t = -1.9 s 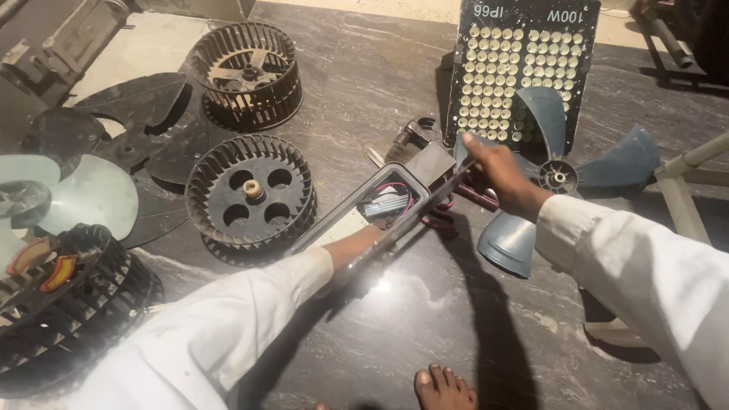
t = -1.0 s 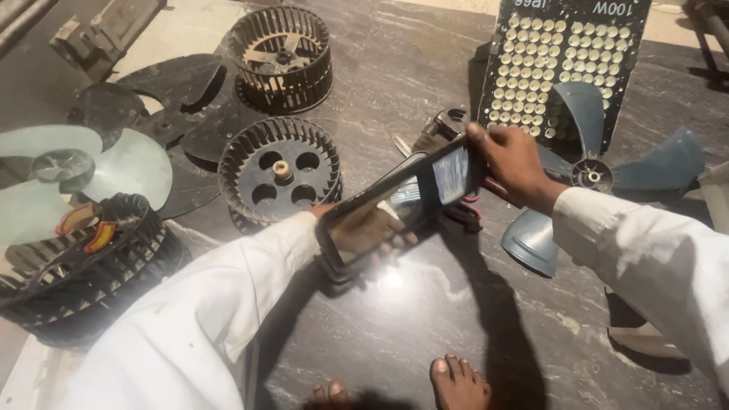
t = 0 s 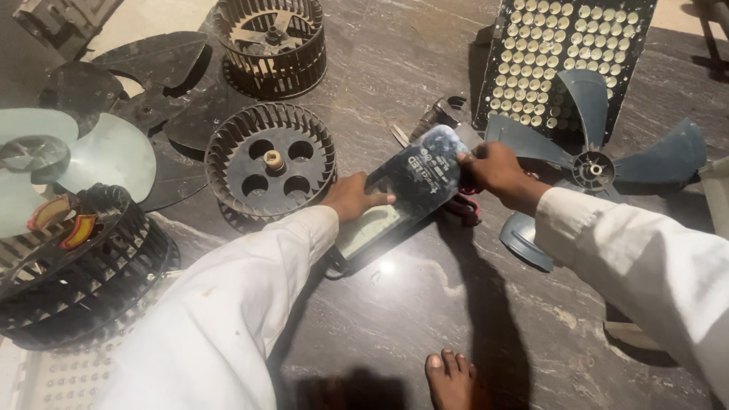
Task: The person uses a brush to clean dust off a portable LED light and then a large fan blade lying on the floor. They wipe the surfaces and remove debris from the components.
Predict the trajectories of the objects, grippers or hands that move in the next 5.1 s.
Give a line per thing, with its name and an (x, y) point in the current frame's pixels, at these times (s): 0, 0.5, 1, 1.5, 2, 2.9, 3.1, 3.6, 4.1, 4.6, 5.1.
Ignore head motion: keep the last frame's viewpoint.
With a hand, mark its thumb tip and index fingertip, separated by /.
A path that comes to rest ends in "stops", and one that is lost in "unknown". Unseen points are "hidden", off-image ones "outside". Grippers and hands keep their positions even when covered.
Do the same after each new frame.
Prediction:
black-framed glass light cover: (401, 199) (415, 224) (419, 257) (421, 278) (419, 287) (420, 284) (409, 289) stops
red-handled paint brush: hidden hidden (498, 181) (498, 181) (498, 181) (498, 181) (497, 182) (496, 185) (507, 174) (419, 144) (415, 160)
left hand: (393, 201)/(366, 188) (407, 223)/(385, 203) (407, 257)/(394, 218) (395, 279)/(400, 238) (379, 282)/(411, 249) (400, 306)/(402, 260) (397, 307)/(399, 267) (398, 288)/(419, 260) (384, 253)/(355, 190) (383, 255)/(353, 188) (366, 263)/(309, 217)
right hand: (451, 151)/(460, 163) (457, 170)/(462, 190) (480, 211)/(479, 225) (471, 236)/(482, 244) (474, 270)/(479, 276) (467, 205)/(460, 165) (463, 202)/(480, 169) (497, 192)/(500, 188) (526, 187)/(535, 171) (434, 130)/(434, 123) (410, 165)/(407, 163)

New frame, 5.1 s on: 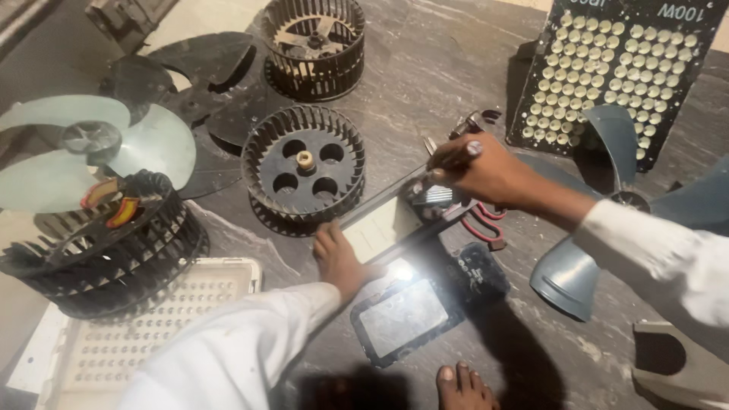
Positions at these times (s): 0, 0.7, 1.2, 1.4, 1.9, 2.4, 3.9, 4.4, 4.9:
grey LED light housing: (404, 212) (420, 194) (426, 192) stops
red-handled paint brush: (444, 171) (448, 185) (469, 180) (440, 219) (433, 255) (438, 254) (443, 238) (460, 216) (466, 205)
left hand: (384, 269)/(332, 218) (385, 254)/(361, 198) (382, 246)/(366, 196) (383, 235)/(371, 190) (380, 244)/(376, 188) (386, 263)/(375, 192) (382, 241)/(379, 190) (382, 238)/(380, 184) (380, 238)/(379, 182)
right hand: (438, 176)/(435, 174) (441, 183)/(442, 185) (465, 187)/(458, 180) (435, 225)/(421, 214) (430, 260)/(418, 242) (436, 267)/(421, 260) (440, 245)/(421, 243) (455, 221)/(442, 220) (461, 214)/(451, 209)

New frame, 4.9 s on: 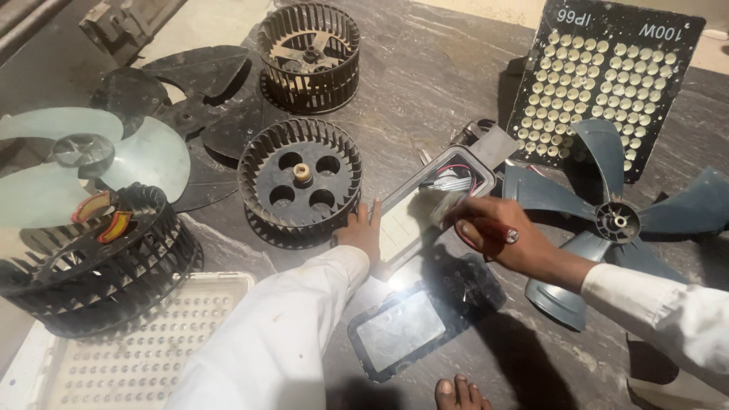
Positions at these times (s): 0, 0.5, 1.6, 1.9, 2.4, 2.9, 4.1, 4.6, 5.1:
red-handled paint brush: (461, 216) (469, 197) (516, 140) (510, 131) (528, 138) (529, 127) (434, 201) (443, 214) (426, 231)
left hand: (374, 249)/(374, 193) (378, 261)/(371, 195) (377, 255)/(373, 198) (382, 272)/(372, 197) (383, 281)/(373, 199) stops
right hand: (456, 225)/(446, 220) (465, 209)/(455, 201) (513, 139)/(514, 152) (503, 134)/(510, 140) (536, 125)/(537, 133) (544, 124)/(533, 133) (420, 197)/(426, 208) (431, 220)/(431, 222) (419, 243)/(415, 250)

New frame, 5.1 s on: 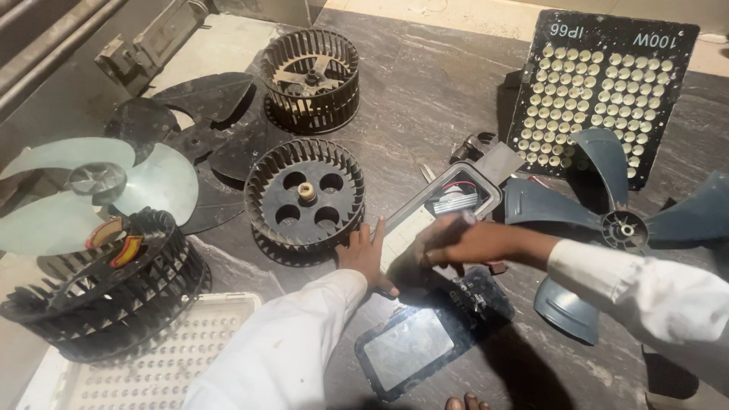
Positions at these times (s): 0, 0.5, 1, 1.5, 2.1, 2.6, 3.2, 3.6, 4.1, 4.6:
grey LED light housing: (433, 221) (432, 221) (428, 223) (429, 221) (426, 221) (434, 222) (434, 222) (428, 214) (416, 213) (420, 218)
red-handled paint brush: (431, 245) (463, 204) (508, 187) (473, 216) (433, 227) (454, 192) (498, 193) (478, 222) (462, 186) (449, 182)
left hand: (394, 297)/(378, 215) (393, 294)/(380, 214) (390, 296)/(377, 213) (386, 299)/(374, 216) (377, 276)/(376, 216) (396, 242)/(378, 212) (396, 237)/(387, 211) (429, 243)/(449, 222) (406, 240)/(411, 227) (378, 268)/(396, 210)
right hand: (424, 258)/(420, 264) (465, 213)/(467, 206) (507, 189)/(504, 184) (454, 224)/(453, 236) (423, 234)/(422, 240) (443, 195)/(440, 185) (488, 203)/(482, 198) (459, 229)/(454, 228) (450, 187)/(450, 182) (440, 184)/(437, 167)

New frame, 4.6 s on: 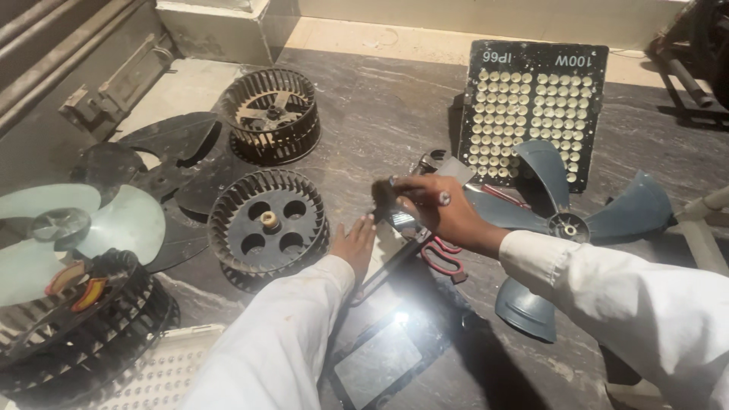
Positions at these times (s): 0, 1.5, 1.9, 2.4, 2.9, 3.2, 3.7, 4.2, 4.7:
red-handled paint brush: (408, 199) (431, 200) (412, 244) (409, 281) (386, 208) (396, 204) (395, 218) (410, 218) (406, 221)
left hand: (356, 289)/(369, 231) (376, 297)/(355, 230) (370, 279)/(354, 225) (375, 301)/(351, 230) (373, 292)/(353, 228) (379, 294)/(362, 223) (374, 291)/(361, 227) (374, 295)/(360, 225) (369, 291)/(358, 233)
right hand: (398, 201)/(395, 185) (423, 205)/(415, 205) (404, 253)/(397, 254) (409, 287)/(397, 287) (365, 207)/(381, 206) (383, 209)/(390, 203) (395, 220)/(402, 213) (397, 214)/(393, 224) (399, 219)/(401, 225)

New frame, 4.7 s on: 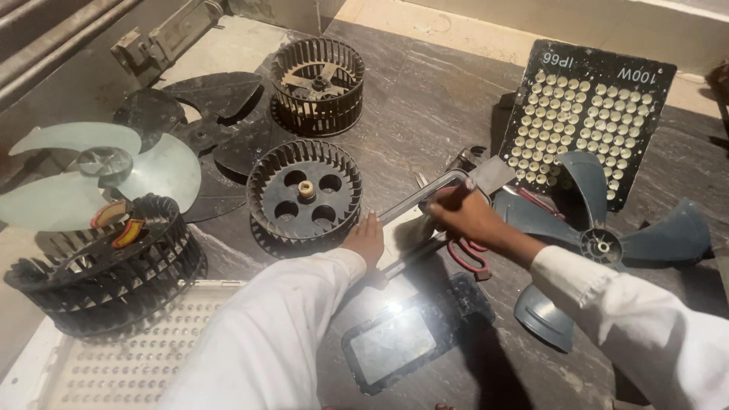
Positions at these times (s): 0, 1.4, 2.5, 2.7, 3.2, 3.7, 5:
red-handled paint brush: (433, 213) (423, 206) (419, 221) (419, 211) (417, 222) (410, 239) (426, 224)
left hand: (381, 276)/(379, 217) (380, 280)/(378, 217) (380, 271)/(379, 213) (380, 277)/(379, 213) (381, 270)/(381, 208) (375, 244)/(381, 206) (378, 282)/(377, 216)
right hand: (427, 209)/(427, 216) (416, 217)/(414, 221) (411, 235)/(415, 236) (415, 205)/(417, 214) (410, 212)/(414, 214) (405, 248)/(404, 253) (425, 239)/(420, 236)

